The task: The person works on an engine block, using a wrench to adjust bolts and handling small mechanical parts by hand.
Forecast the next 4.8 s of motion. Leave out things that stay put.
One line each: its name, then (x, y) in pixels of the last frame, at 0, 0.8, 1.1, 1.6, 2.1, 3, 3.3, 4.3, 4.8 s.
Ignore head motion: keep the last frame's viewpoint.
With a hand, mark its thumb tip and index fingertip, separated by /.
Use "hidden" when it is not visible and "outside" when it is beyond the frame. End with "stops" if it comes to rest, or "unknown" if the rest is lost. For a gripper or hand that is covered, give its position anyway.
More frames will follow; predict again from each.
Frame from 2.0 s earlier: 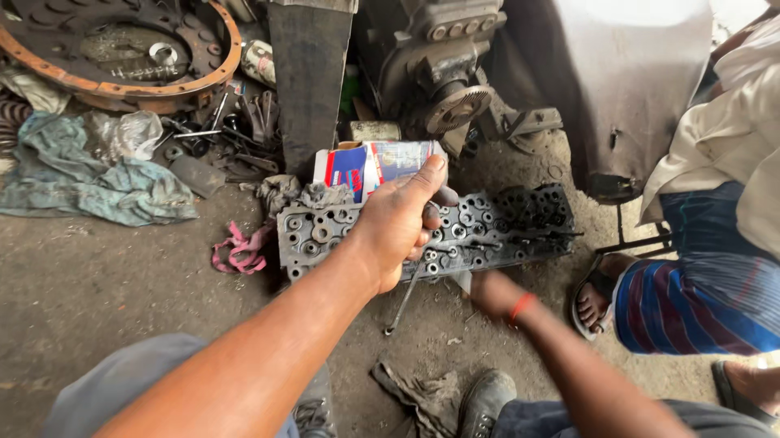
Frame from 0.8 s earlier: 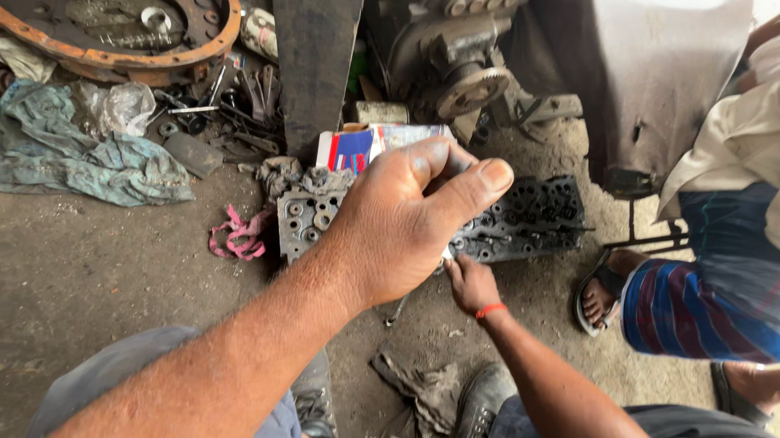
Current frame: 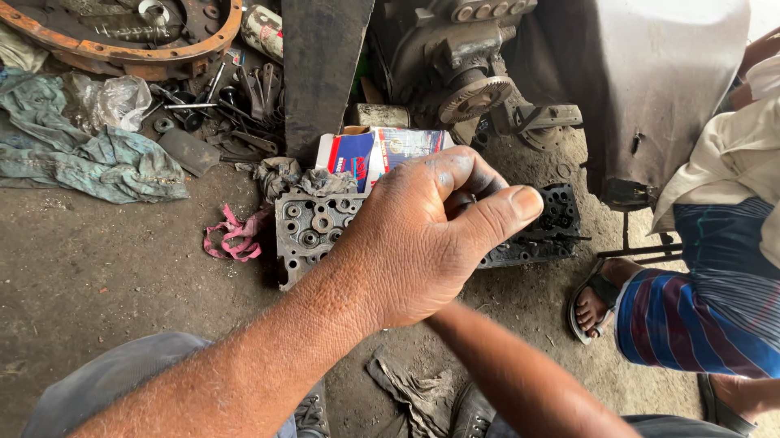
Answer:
left hand: (530, 205)/(491, 227) (552, 221)/(506, 229) (548, 233)/(501, 225) (576, 246)/(517, 241) (564, 257)/(513, 246) (561, 262)/(524, 256) (570, 264)/(513, 261) (579, 258)/(525, 261) (544, 254)/(505, 261)
right hand: (387, 289)/(385, 279) (419, 341)/(422, 329) (409, 288)/(412, 280) (474, 318)/(473, 294) (413, 257)/(410, 229) (423, 243)/(421, 234) (446, 248)/(447, 250) (445, 312)/(442, 304) (494, 244)/(489, 232)

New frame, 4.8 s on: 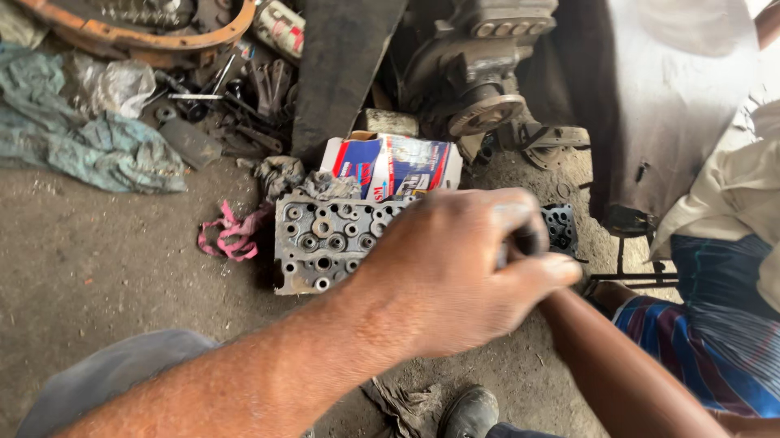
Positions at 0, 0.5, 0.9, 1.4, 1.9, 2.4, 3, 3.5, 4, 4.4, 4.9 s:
long steel combination wrench: hidden hidden hidden hidden (411, 164) (410, 244) (409, 328) stops
shiny steel combination wrench: hidden hidden hidden hidden (429, 253) (392, 216) (455, 225) (466, 224) stops
left hand: (551, 271)/(510, 276) (559, 275)/(508, 278) (550, 267)/(504, 279) (518, 259)/(478, 263) (478, 217)/(432, 204) (416, 222)/(401, 257) (485, 242)/(449, 258) (501, 245)/(467, 252) (501, 254)/(464, 255) (505, 256)/(464, 260) (504, 253)/(467, 254)
right hand: (489, 257)/(484, 245) (405, 315)/(401, 302) (485, 249)/(474, 249) (369, 290)/(361, 297) (412, 278)/(399, 289) (407, 246)/(378, 239) (424, 289)/(414, 276) (434, 276)/(431, 271) (428, 272)/(434, 276) (428, 282)/(431, 284) (429, 274)/(437, 279)

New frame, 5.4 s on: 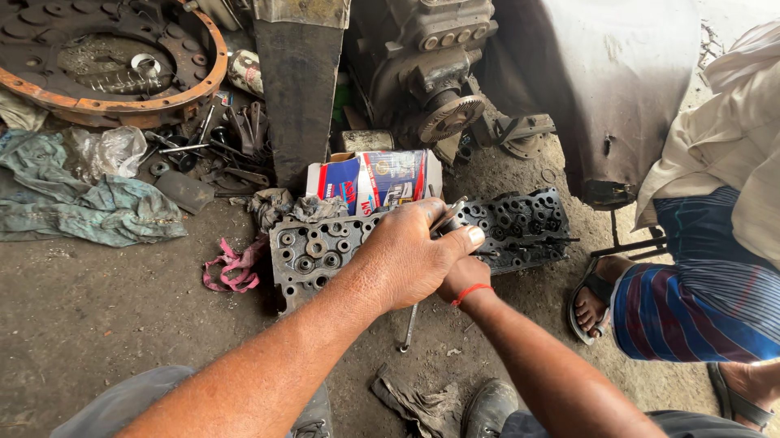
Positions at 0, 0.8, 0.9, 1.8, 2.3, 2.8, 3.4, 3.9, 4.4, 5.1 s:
long steel combination wrench: (412, 320) (412, 320) (412, 320) (412, 320) (412, 320) (410, 303) (414, 292) (404, 286) (401, 295) (394, 297)
shiny steel combination wrench: (447, 217) (445, 221) (448, 219) (439, 207) (465, 237) (452, 281) (449, 267) (446, 267) (454, 273) (446, 270)
left hand: (477, 235)/(450, 236) (475, 238)/(447, 248) (475, 238)/(447, 249) (462, 224)/(439, 235) (473, 223)/(466, 213) (414, 313)/(392, 312) (409, 297)/(407, 301) (399, 290)/(391, 307) (396, 301)/(389, 309) (386, 308)/(381, 323)
right hand: (430, 271)/(439, 267) (431, 265)/(439, 263) (432, 272)/(436, 262) (425, 263)/(434, 271) (478, 241)/(455, 236) (455, 279)/(462, 281) (448, 263)/(458, 259) (447, 265)/(466, 261) (459, 276)/(469, 279) (453, 272)/(463, 277)

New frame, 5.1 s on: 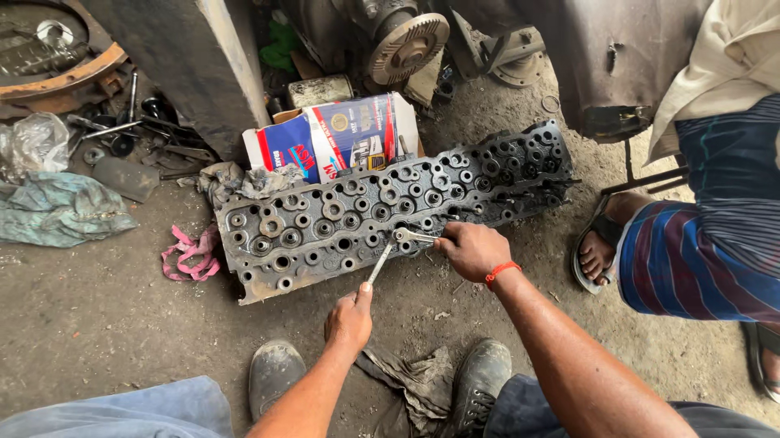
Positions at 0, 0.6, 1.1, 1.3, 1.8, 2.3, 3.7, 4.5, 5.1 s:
long steel combination wrench: (377, 270) (374, 270) (374, 275) (372, 274) (379, 276) (390, 271) (408, 273) (380, 319) hidden
shiny steel combination wrench: (428, 238) (422, 237) (419, 239) (415, 239) (414, 231) (412, 227) (402, 234) (417, 285) (425, 239)
left hand: (366, 284)/(366, 298) (365, 286)/(365, 304) (367, 290)/(366, 302) (366, 289)/(366, 304) (380, 292)/(383, 308) (394, 290)/(406, 301) (403, 295)/(406, 307) (439, 256)/(419, 245) (282, 280)/(273, 249)
right hand: (435, 241)/(448, 244) (430, 238)/(443, 242) (428, 240)/(442, 238) (424, 239)/(438, 237) (425, 229)/(438, 226) (422, 230)/(435, 218) (357, 178)/(365, 172) (422, 317)/(416, 298) (444, 248)/(454, 239)

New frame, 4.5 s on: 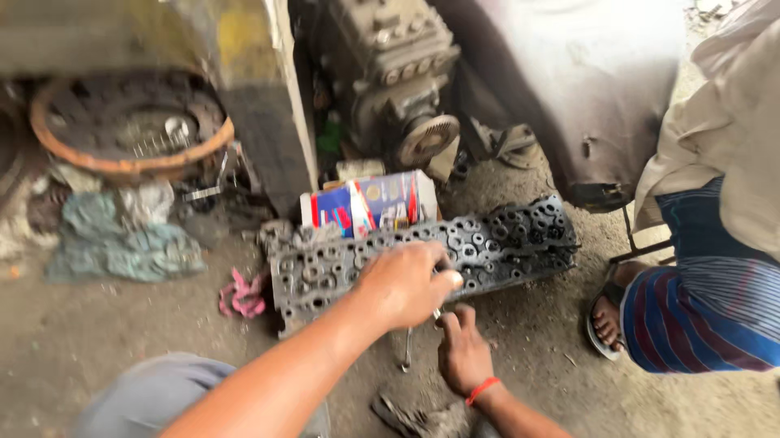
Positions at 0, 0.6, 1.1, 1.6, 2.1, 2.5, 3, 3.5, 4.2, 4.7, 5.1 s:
shiny steel combination wrench: (439, 316) (448, 283) (433, 298) (415, 316) (478, 274) (467, 278) (454, 283) (474, 288) hidden hidden hidden
left hand: (449, 275)/(435, 270) (346, 264)/(340, 251) (316, 268)/(333, 253) (369, 283)/(362, 268) (320, 275)/(327, 263) (313, 263)/(327, 250) (338, 280)/(333, 275) (323, 274)/(321, 271) (345, 289)/(343, 268) (334, 293)/(346, 265) (344, 287)/(339, 267)
right hand: (443, 345)/(438, 328) (465, 290)/(474, 283) (418, 234)/(422, 229) (397, 357)/(400, 353) (487, 266)/(486, 267) (378, 235)/(387, 233) (502, 327)/(513, 329) (477, 266)/(474, 273) (428, 331)/(425, 326) (442, 204)/(447, 217) (360, 282)/(365, 281)

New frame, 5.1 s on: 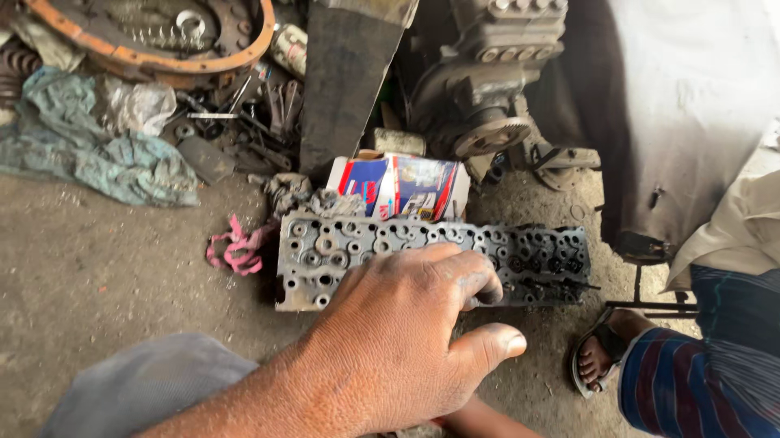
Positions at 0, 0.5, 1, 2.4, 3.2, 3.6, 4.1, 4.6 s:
long steel combination wrench: hidden hidden hidden hidden (421, 352) (421, 352) (440, 357) (629, 380)
shiny steel combination wrench: hidden hidden hidden hidden (440, 315) (473, 354) (435, 388) (509, 376)
left hand: (515, 340)/(479, 298) (544, 343)/(512, 277) (524, 343)/(490, 284) (518, 302)/(473, 271) (513, 283)/(475, 248) (498, 286)/(457, 256) (477, 294)/(443, 271) (473, 284)/(482, 299)
right hand: (384, 277)/(387, 276) (487, 226)/(477, 223) (462, 358)/(452, 353) (437, 392)/(441, 377) (436, 323)/(428, 297) (461, 319)/(457, 322) (423, 337)/(417, 342) (486, 337)/(459, 335)

